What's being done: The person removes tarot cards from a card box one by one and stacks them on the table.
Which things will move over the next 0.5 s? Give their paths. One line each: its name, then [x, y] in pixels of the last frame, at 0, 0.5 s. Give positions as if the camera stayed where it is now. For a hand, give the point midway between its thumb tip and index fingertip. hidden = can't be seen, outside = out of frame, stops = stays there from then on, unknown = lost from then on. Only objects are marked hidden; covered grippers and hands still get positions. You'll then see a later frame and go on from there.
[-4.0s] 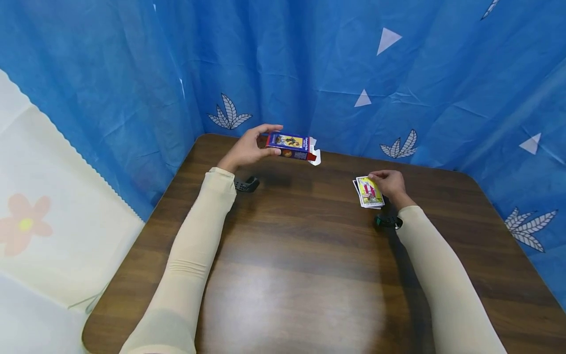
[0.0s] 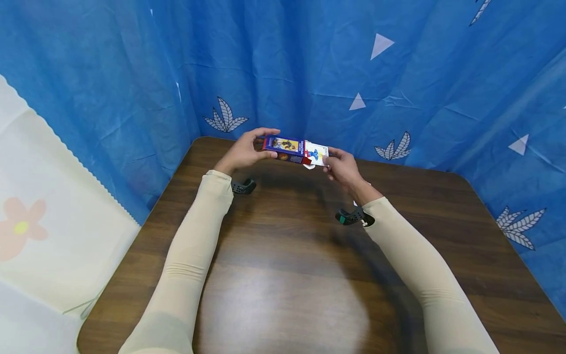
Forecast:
right hand: [324, 151] [335, 143]

